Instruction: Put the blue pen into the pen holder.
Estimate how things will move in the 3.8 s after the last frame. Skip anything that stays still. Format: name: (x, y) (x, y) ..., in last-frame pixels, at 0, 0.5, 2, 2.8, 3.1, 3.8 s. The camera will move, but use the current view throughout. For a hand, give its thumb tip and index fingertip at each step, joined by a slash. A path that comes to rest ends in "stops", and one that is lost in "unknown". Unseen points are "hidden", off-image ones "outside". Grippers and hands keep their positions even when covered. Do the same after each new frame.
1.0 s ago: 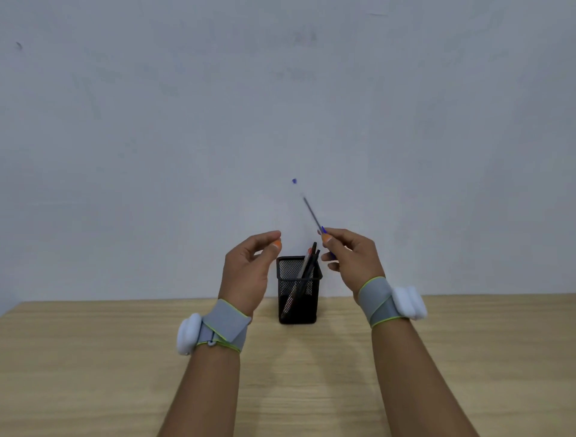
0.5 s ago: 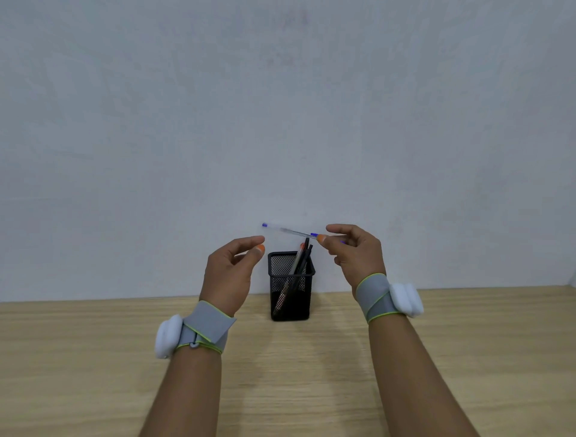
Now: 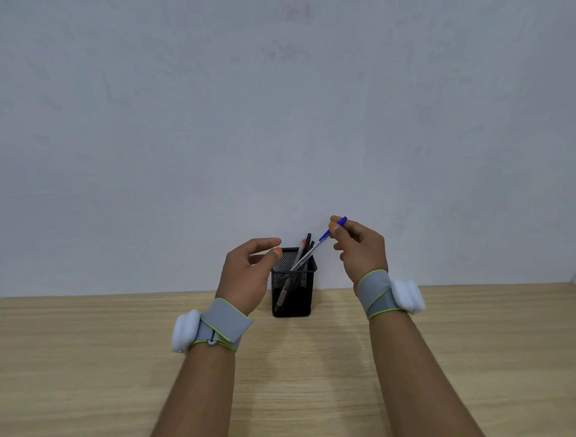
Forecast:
blue-capped clear pen: (315, 247) (304, 264) stops
left hand: (278, 250)/(282, 240) (284, 256)/(288, 245) (273, 257)/(284, 270) (276, 258)/(281, 269) (277, 259)/(282, 269) (256, 266)/(264, 273)
right hand: (332, 225)/(331, 218) (307, 240)/(310, 233) (315, 249)/(307, 264) (314, 265)/(310, 268) (314, 268)/(308, 274) (331, 262)/(324, 270)

